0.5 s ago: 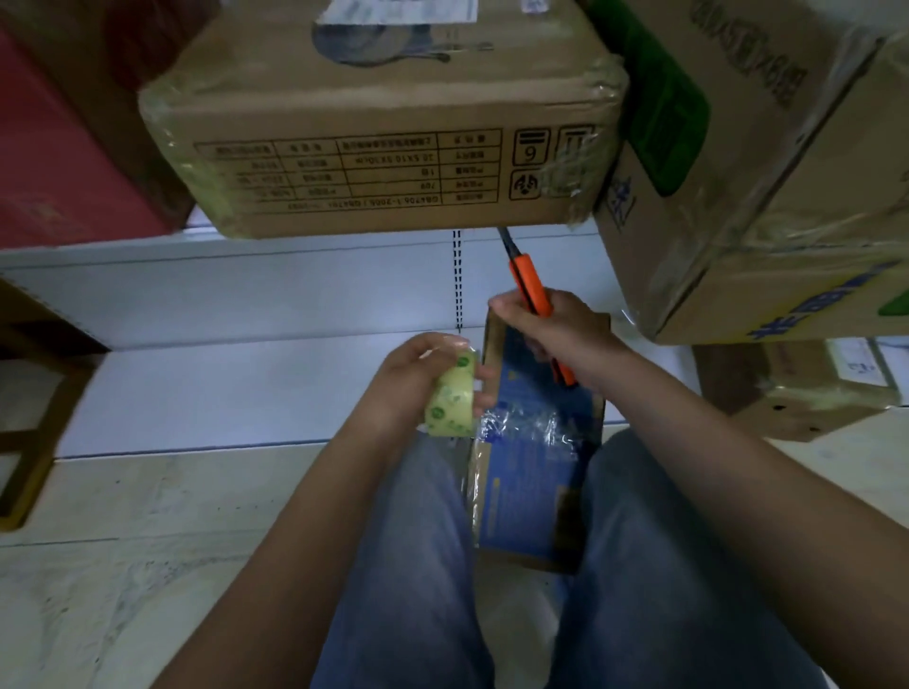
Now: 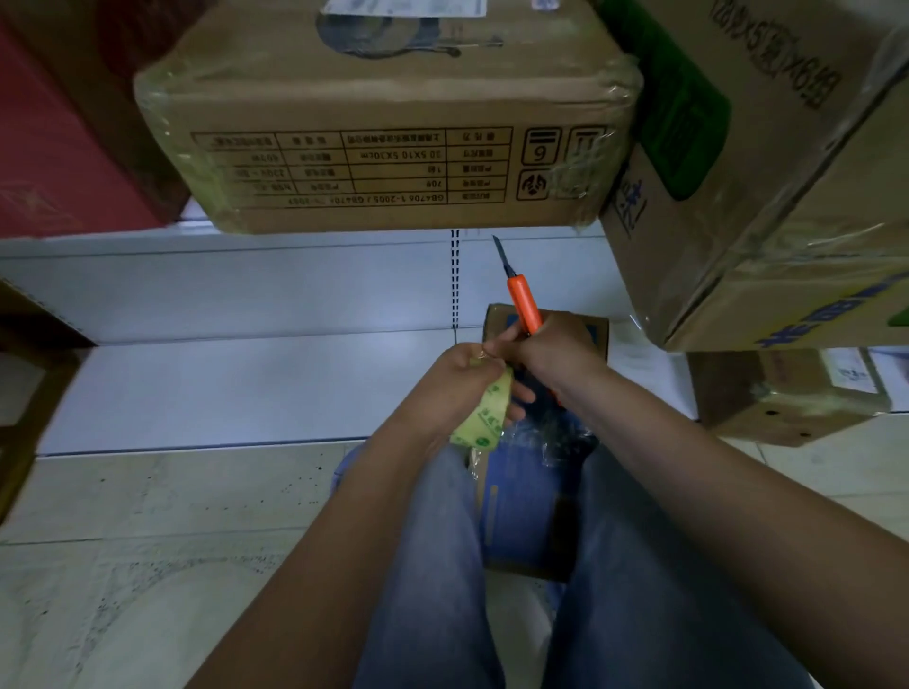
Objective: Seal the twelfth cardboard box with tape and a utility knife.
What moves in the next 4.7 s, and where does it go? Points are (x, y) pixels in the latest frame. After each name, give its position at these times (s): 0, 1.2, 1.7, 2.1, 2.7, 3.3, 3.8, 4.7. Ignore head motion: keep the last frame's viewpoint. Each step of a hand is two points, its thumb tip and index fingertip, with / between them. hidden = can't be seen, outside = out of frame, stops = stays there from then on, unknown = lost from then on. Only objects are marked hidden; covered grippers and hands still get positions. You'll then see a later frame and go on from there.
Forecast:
brown cardboard box with blue panels: (534, 448) (541, 435) (542, 428) (537, 394) (538, 381) (546, 338) (561, 321) (544, 317)
roll of clear tape with yellow-green core: (484, 409) (480, 420) (481, 405) (436, 559) (483, 504) (510, 450) (522, 403) (521, 433)
orange utility knife: (524, 303) (503, 273) (489, 295) (488, 263) (478, 253) (489, 370) (505, 334) (555, 378)
left hand: (497, 363)/(516, 367) (503, 367)/(515, 363) (498, 339)/(466, 332) (452, 464)/(437, 449) (478, 451)/(478, 439) (493, 397)/(469, 377) (513, 359)/(494, 353) (524, 398)/(524, 397)
right hand: (483, 343)/(502, 342) (497, 294)/(527, 256) (499, 306)/(503, 304) (493, 273)/(502, 265) (483, 266)/(492, 249) (480, 384)/(486, 383) (503, 348)/(498, 344) (551, 400)/(559, 369)

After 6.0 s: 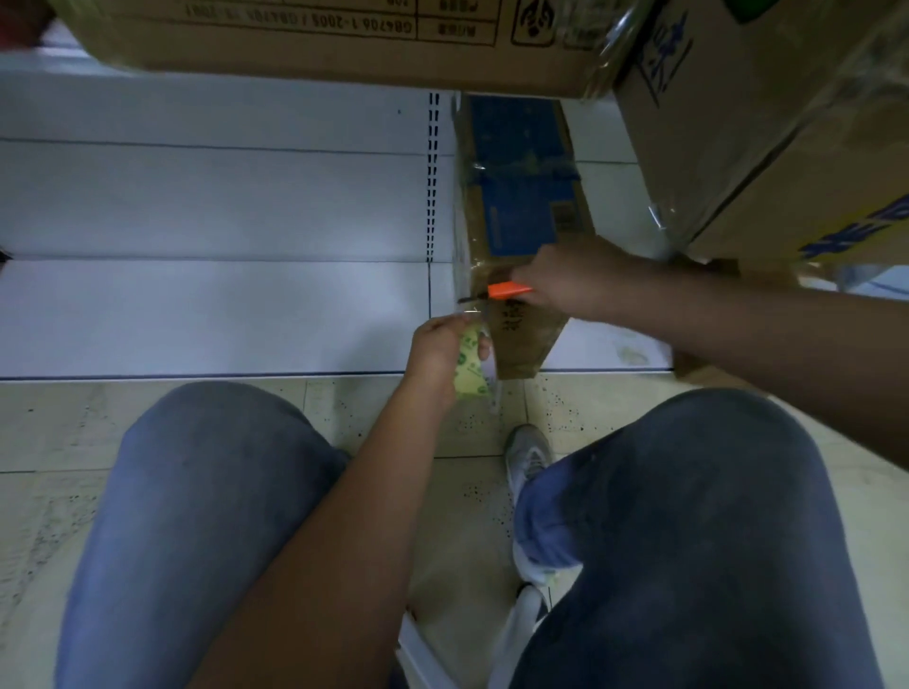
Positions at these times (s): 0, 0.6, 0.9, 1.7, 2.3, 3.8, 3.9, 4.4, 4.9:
brown cardboard box with blue panels: (520, 227) (520, 227) (520, 227) (520, 227) (520, 227) (520, 227) (530, 251) (469, 293) (556, 369)
roll of clear tape with yellow-green core: (473, 361) (433, 370) (316, 366) hidden hidden hidden hidden hidden hidden
orange utility knife: (507, 290) (504, 292) (330, 176) hidden hidden hidden hidden hidden hidden
left hand: (461, 327)/(472, 329) (432, 315)/(437, 323) (302, 289)/(321, 295) unknown
right hand: (524, 279)/(530, 275) (481, 321)/(512, 336) (282, 263)/(322, 274) unknown

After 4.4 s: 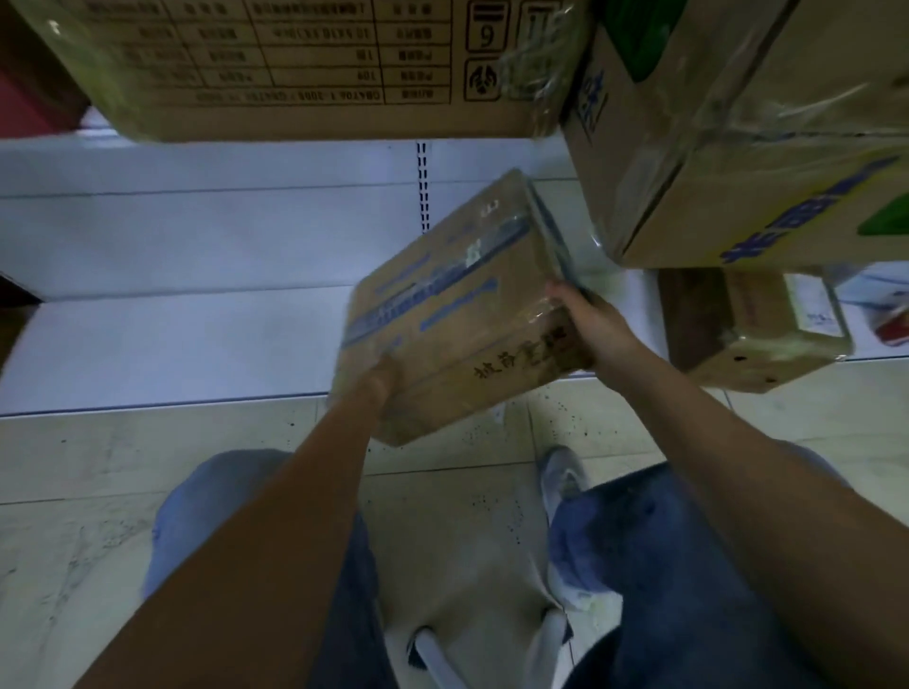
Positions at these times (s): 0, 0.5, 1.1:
brown cardboard box with blue panels: (457, 310) (558, 382) (604, 338)
left hand: (387, 348)/(360, 378) (427, 380)/(398, 398) (504, 380)/(471, 364)
right hand: (536, 281)/(548, 305) (670, 371)/(649, 389) (654, 382)/(688, 360)

